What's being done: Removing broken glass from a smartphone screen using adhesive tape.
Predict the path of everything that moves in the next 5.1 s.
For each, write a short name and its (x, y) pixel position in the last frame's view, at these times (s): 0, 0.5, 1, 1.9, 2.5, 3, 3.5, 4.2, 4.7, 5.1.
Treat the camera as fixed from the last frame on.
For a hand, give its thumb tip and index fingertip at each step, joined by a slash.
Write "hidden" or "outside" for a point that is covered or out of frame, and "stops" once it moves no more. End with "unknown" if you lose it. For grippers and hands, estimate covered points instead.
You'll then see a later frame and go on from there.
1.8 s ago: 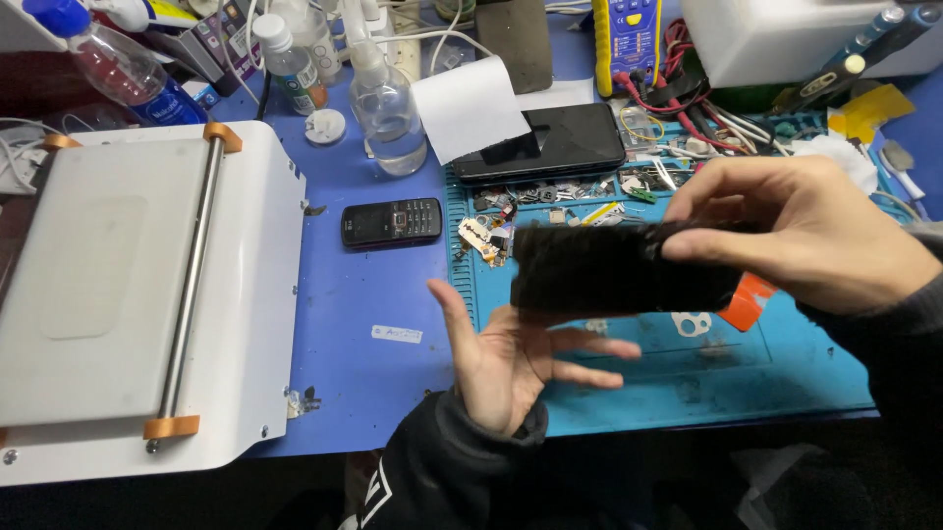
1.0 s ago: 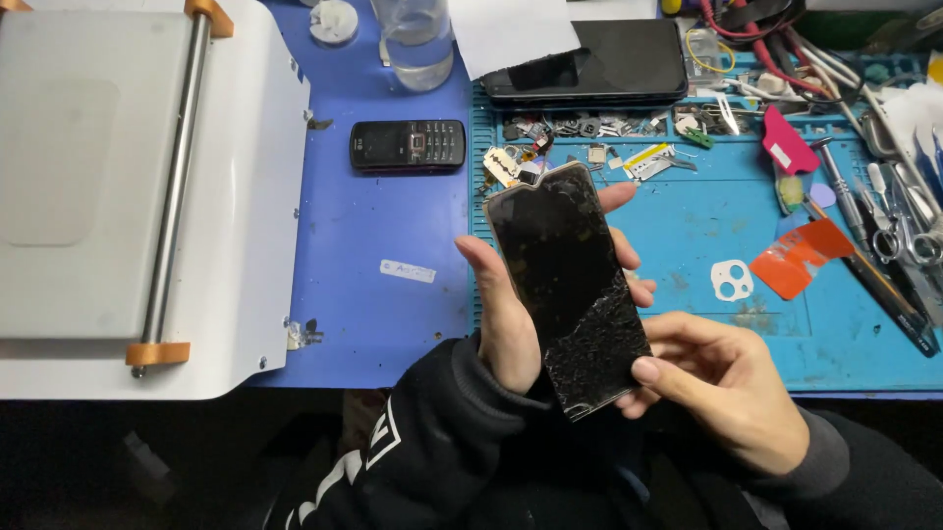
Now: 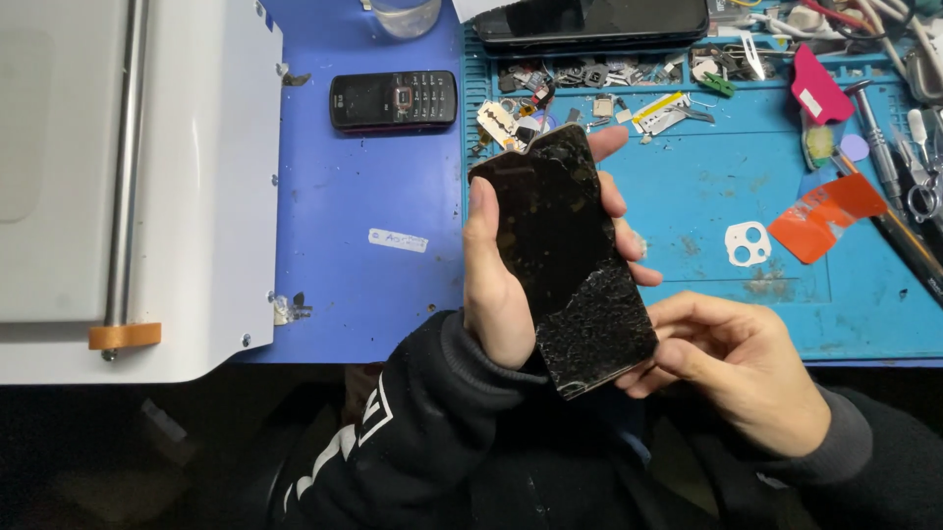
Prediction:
cracked black smartphone screen: (564, 262) (564, 260) (570, 259) (593, 274) (591, 275) (588, 268) (586, 264) stops
left hand: (467, 175)/(604, 148) (444, 191)/(504, 94) (459, 186)/(576, 159) (508, 201)/(594, 148) (511, 201)/(595, 147) (491, 189)/(591, 142) (489, 187)/(589, 145) (487, 182)/(579, 149) stops
right hand: (659, 343)/(638, 332) (642, 365)/(625, 323) (632, 367)/(620, 337) (628, 228)/(601, 207) (633, 236)/(609, 247) (635, 230)/(614, 248) (637, 232)/(616, 247) (636, 234)/(604, 220) (642, 236)/(620, 242) (641, 237)/(608, 230)

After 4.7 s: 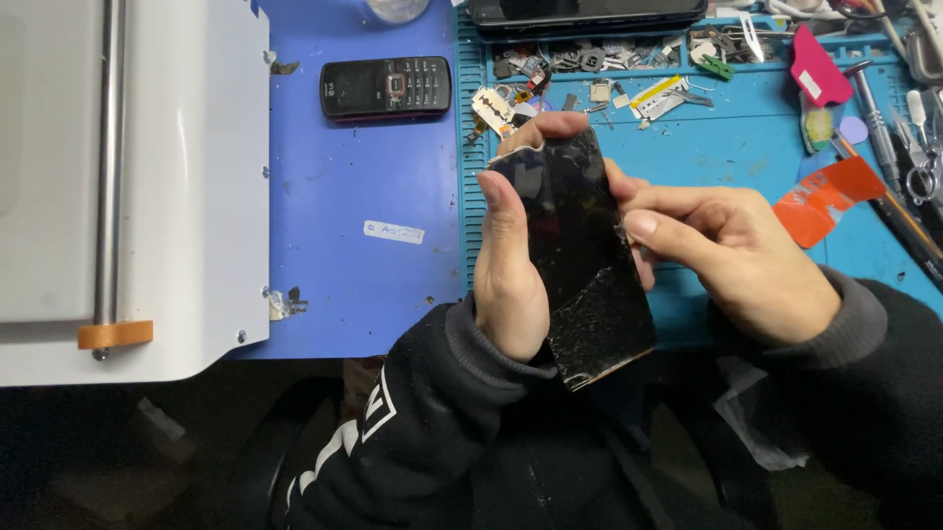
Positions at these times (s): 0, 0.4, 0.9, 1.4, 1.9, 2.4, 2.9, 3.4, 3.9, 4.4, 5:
cracked black smartphone screen: (575, 258) (575, 257) (578, 272) (589, 274) (584, 283) (580, 274) (575, 274) (575, 271) (573, 269) (616, 226) (639, 286)
left hand: (477, 176)/(578, 137) (476, 175)/(575, 138) (482, 176)/(585, 131) (510, 188)/(600, 139) (485, 174)/(587, 144) (473, 165)/(582, 159) (478, 185)/(586, 162) (485, 197)/(583, 162) (485, 192)/(580, 159) (445, 302)/(469, 119) (543, 222)/(690, 259)
right hand: (639, 227)/(617, 233) (639, 228)/(605, 221) (630, 233)/(596, 223) (634, 235)/(633, 224) (635, 253)/(649, 228) (641, 253)/(656, 242) (680, 249)/(689, 240) (652, 287)/(677, 237) (643, 277)/(688, 207) (735, 222)/(749, 131) (639, 219)/(638, 113)

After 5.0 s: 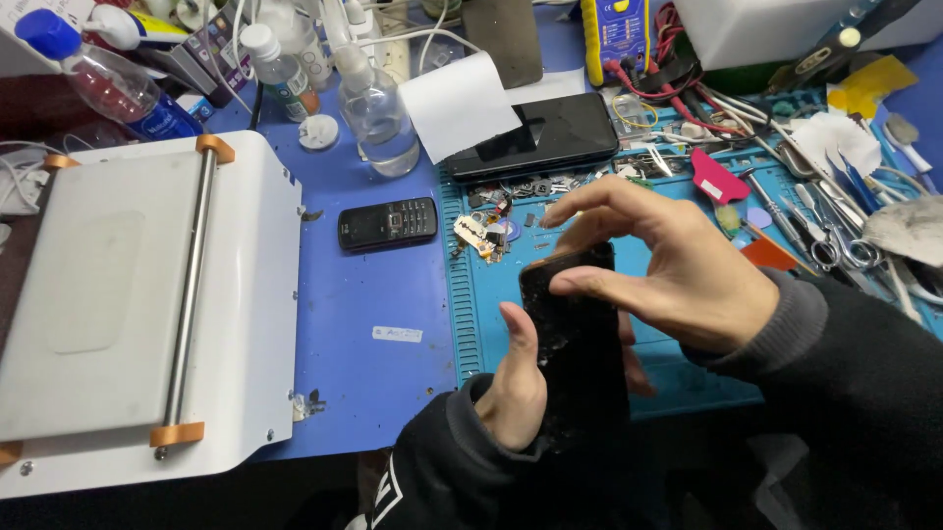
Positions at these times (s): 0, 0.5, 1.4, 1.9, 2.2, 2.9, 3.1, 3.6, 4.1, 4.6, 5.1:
cracked black smartphone screen: (578, 350) (510, 316) (510, 309) (512, 308) (512, 311) (510, 307) (512, 304) (518, 305) (521, 311) (519, 305) (519, 296)
left hand: (494, 308)/(623, 323) (426, 285)/(544, 262) (441, 298)/(542, 257) (443, 301)/(555, 257) (434, 299)/(550, 262) (450, 298)/(528, 246) (458, 294)/(535, 245) (465, 291)/(540, 243) (453, 281)/(550, 255) (459, 283)/(544, 248) (468, 288)/(537, 243)
right hand: (564, 297)/(549, 222) (572, 327)/(564, 306) (540, 326)/(498, 320) (547, 362)/(533, 345) (563, 371)/(556, 347) (544, 338)/(504, 322) (536, 339)/(512, 318) (564, 354)/(556, 339) (557, 314)/(563, 301) (530, 330)/(504, 313) (551, 338)/(515, 306)

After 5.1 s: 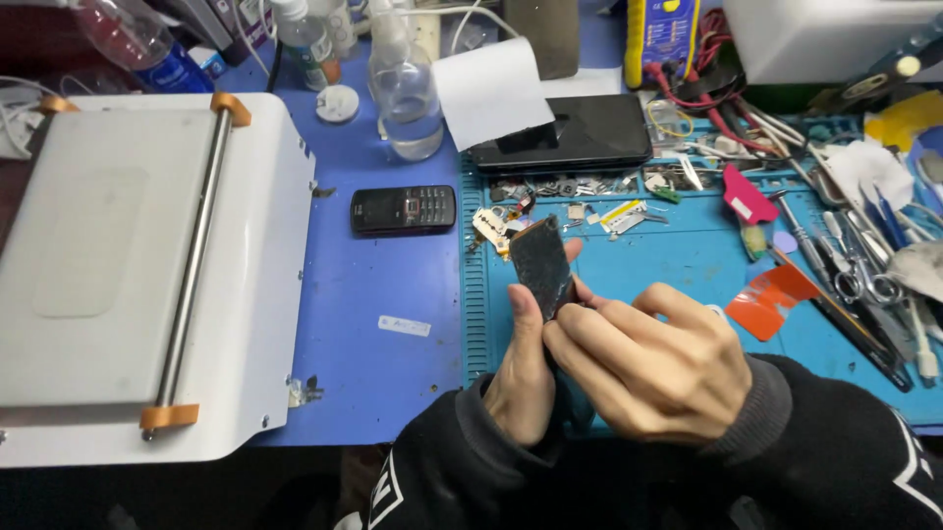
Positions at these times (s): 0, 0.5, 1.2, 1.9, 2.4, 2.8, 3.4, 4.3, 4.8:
cracked black smartphone screen: (556, 302) (562, 310) (563, 318) (561, 319) (556, 308) (556, 309) (562, 309) (566, 319) (560, 311)
left hand: (509, 288)/(576, 249) (509, 293)/(597, 261) (504, 280)/(592, 256) (492, 280)/(585, 251) (490, 277)/(586, 257) (503, 286)/(574, 255) (513, 290)/(598, 261) (512, 285)/(605, 301) (511, 283)/(583, 256)
right hand: (590, 349)/(557, 312) (560, 362)/(558, 328) (588, 350)/(564, 328) (577, 324)/(585, 311) (577, 333)/(545, 313) (585, 326)/(544, 306) (566, 337)/(562, 316) (566, 341)/(580, 318) (558, 348)/(566, 337)

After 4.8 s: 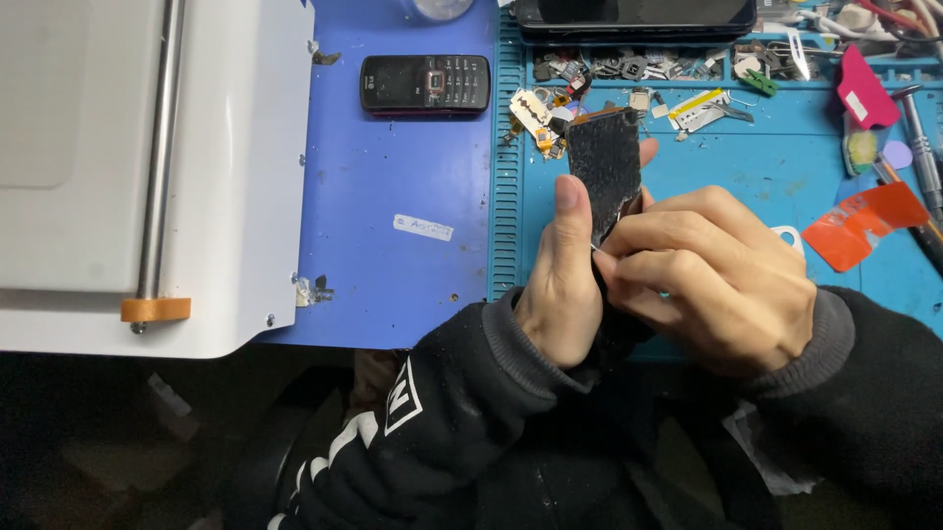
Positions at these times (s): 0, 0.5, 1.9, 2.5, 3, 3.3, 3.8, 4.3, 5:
cracked black smartphone screen: (611, 221) (610, 232) (633, 216) (641, 227) (634, 240) (638, 241) (641, 249) (639, 250) (633, 258)
left hand: (558, 180)/(646, 155) (529, 158)/(652, 143) (593, 193)/(674, 171) (588, 175)/(678, 233) (587, 188)/(674, 163) (589, 192)/(687, 201) (590, 185)/(706, 198) (588, 179)/(690, 185) (588, 179)/(683, 200)
right hand: (604, 265)/(621, 252) (648, 265)/(688, 201) (623, 267)/(635, 233) (636, 257)/(665, 225) (641, 239)/(669, 242) (648, 253)/(685, 239) (644, 259)/(692, 181) (666, 251)/(624, 219) (653, 265)/(639, 236)

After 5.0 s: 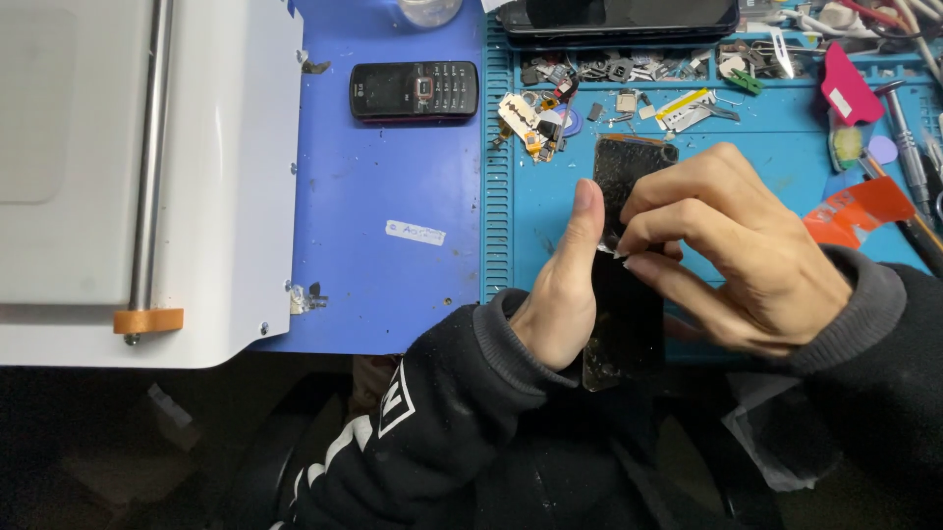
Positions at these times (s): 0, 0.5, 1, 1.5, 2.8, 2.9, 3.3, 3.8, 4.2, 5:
cracked black smartphone screen: (629, 262) (628, 261) (632, 269) (634, 270) (627, 254) (627, 255) (615, 245) (630, 237) (627, 260) (633, 260)
left hand: (581, 185)/(679, 202) (568, 184)/(688, 225) (574, 187)/(696, 263) (578, 191)/(679, 242) (565, 197)/(676, 175) (566, 196)/(672, 167) (546, 186)/(654, 162) (577, 193)/(673, 159) (578, 198)/(665, 171) (576, 195)/(663, 168)
right hand: (650, 270)/(634, 242) (624, 262)/(625, 245) (655, 274)/(643, 250) (625, 283)/(629, 229) (630, 252)/(651, 189) (650, 235)/(675, 184) (648, 239)/(660, 195) (654, 252)/(628, 216) (627, 265)/(639, 239) (656, 247)/(650, 234)

